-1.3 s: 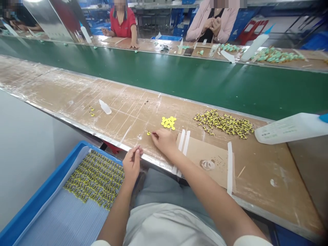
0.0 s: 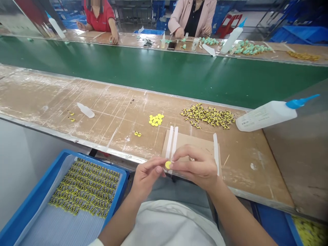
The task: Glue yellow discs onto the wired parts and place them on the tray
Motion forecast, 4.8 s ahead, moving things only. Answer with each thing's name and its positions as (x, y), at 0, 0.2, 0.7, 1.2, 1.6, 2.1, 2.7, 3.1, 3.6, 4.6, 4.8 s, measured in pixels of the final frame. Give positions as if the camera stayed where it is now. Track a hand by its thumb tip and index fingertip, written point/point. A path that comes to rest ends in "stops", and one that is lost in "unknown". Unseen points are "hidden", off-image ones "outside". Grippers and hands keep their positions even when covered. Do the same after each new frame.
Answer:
yellow disc: (168, 165) (178, 174) (174, 168) (162, 159) (165, 158) (167, 156) (181, 150) stops
black and yellow wired part: hidden hidden hidden (200, 128) (205, 132) (211, 135) (217, 135) (207, 152) (204, 155) stops
left hand: (160, 167)/(165, 160) (176, 175)/(181, 169) (176, 172)/(174, 165) (164, 161)/(161, 155) (166, 161)/(163, 154) (168, 158)/(165, 152) (182, 153)/(179, 146) stops
right hand: (175, 167)/(171, 168) (184, 174)/(181, 176) (202, 132)/(204, 129) (197, 129)/(199, 126) (204, 134)/(204, 129) (210, 137)/(210, 133) (217, 137)/(214, 135) (209, 155)/(211, 151) (207, 157)/(206, 155) stops

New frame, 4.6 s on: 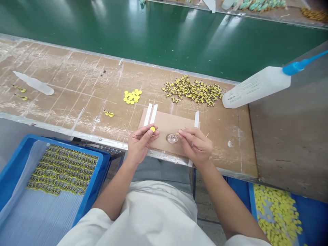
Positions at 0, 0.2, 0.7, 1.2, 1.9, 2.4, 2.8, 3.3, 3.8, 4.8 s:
yellow disc: (153, 129) (153, 128) (153, 133) (169, 150) (169, 151) (170, 152) stops
black and yellow wired part: (177, 135) (177, 135) (184, 135) (185, 149) (184, 150) (181, 152) (179, 153) (176, 152) stops
left hand: (152, 131)/(152, 125) (152, 131)/(152, 125) (153, 136)/(153, 128) (167, 150)/(172, 145) (171, 157)/(169, 144) (170, 153)/(171, 145) (171, 155)/(170, 145) (169, 154)/(169, 145) (170, 155)/(169, 145) (170, 157)/(169, 147)
right hand: (181, 137)/(179, 133) (181, 137)/(178, 133) (188, 135)/(190, 131) (189, 152)/(195, 147) (190, 153)/(194, 149) (186, 157)/(189, 152) (183, 157)/(186, 153) (181, 156)/(184, 153) stops

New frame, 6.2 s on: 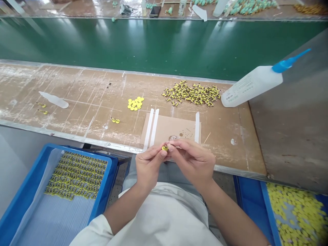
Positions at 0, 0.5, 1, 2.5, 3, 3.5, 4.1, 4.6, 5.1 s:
yellow disc: (165, 148) (161, 148) (159, 148) (122, 124) (120, 122) stops
black and yellow wired part: (166, 146) (162, 146) (161, 146) (122, 122) stops
yellow disc: hidden hidden hidden hidden hidden (138, 107) (138, 107) (139, 106) (137, 140)
right hand: (172, 148)/(170, 145) (167, 147)/(164, 145) (166, 147)/(165, 143) (122, 124)/(122, 124) (121, 123)/(121, 122) (142, 106)/(141, 103) (139, 109)/(141, 109) (141, 105)/(141, 106) (137, 138)/(144, 144)

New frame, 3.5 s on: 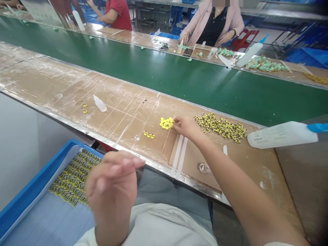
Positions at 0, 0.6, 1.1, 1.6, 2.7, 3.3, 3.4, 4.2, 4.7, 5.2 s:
yellow disc: (171, 126) (170, 125) (173, 125) (188, 163) (192, 170) (186, 168) (186, 167) (192, 162) (194, 158) (192, 156)
black and yellow wired part: hidden hidden hidden hidden hidden (209, 133) (210, 133) (227, 148) (231, 148) (223, 148)
left hand: (101, 177)/(113, 173) (154, 156)/(160, 156) (160, 154)/(165, 155) (187, 165)/(187, 156) (192, 173)/(188, 167) (186, 170)/(182, 164) (187, 169)/(183, 164) (193, 165)/(188, 158) (194, 159)/(190, 153) (193, 158)/(189, 153)
right hand: (175, 126)/(174, 122) (170, 128)/(171, 128) (175, 125)/(173, 126) (191, 161)/(191, 167) (213, 141)/(213, 147) (208, 135)/(209, 133) (208, 135)/(210, 133) (231, 145)/(225, 144) (229, 150)/(228, 149) (223, 149)/(222, 146)

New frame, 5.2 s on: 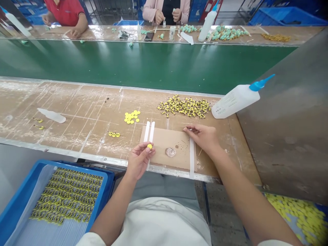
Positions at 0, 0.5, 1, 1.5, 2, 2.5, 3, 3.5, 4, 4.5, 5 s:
yellow disc: (150, 146) (148, 146) (148, 146) (148, 146) (149, 146) (149, 146) (151, 151) (164, 165) stops
black and yellow wired part: (187, 129) (180, 143) (173, 148) (171, 148) (175, 147) (172, 148) (181, 149) (177, 163) (171, 165) stops
left hand: (150, 149)/(149, 144) (148, 147)/(147, 142) (149, 148)/(148, 143) (149, 148)/(148, 144) (148, 149)/(148, 144) (148, 149)/(147, 144) (152, 154)/(151, 149) (162, 166)/(165, 159) stops
right hand: (186, 130)/(186, 127) (184, 144)/(187, 137) (177, 150)/(175, 148) (176, 151)/(173, 148) (179, 150)/(177, 146) (177, 150)/(174, 148) (184, 149)/(186, 145) (181, 166)/(185, 161) (175, 167)/(180, 161) (174, 169)/(178, 164) (174, 168)/(177, 164)

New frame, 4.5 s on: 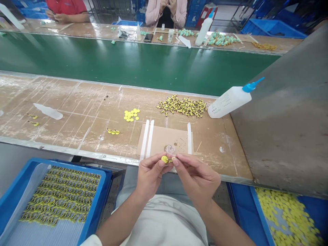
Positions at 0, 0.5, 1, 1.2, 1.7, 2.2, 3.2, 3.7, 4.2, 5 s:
yellow disc: (165, 159) (165, 160) (165, 160) (165, 159) (166, 161) (166, 162) (165, 161) (164, 158) (164, 160) (164, 172)
black and yellow wired part: (170, 160) (169, 160) (168, 159) (168, 159) (169, 161) (168, 161) (166, 160) (166, 156) (165, 158) (165, 169)
left hand: (164, 161)/(165, 154) (165, 161)/(165, 154) (165, 162)/(165, 155) (165, 161)/(165, 154) (167, 165)/(166, 157) (167, 166)/(164, 157) (167, 166)/(164, 157) (159, 158)/(165, 153) (162, 162)/(164, 155) (164, 172)/(163, 169)
right hand: (175, 162)/(179, 157) (174, 162)/(178, 157) (173, 163)/(177, 158) (173, 163)/(176, 159) (174, 164)/(177, 160) (173, 164)/(175, 160) (171, 163)/(174, 160) (171, 157)/(172, 153) (169, 158)/(171, 154) (169, 169)/(170, 164)

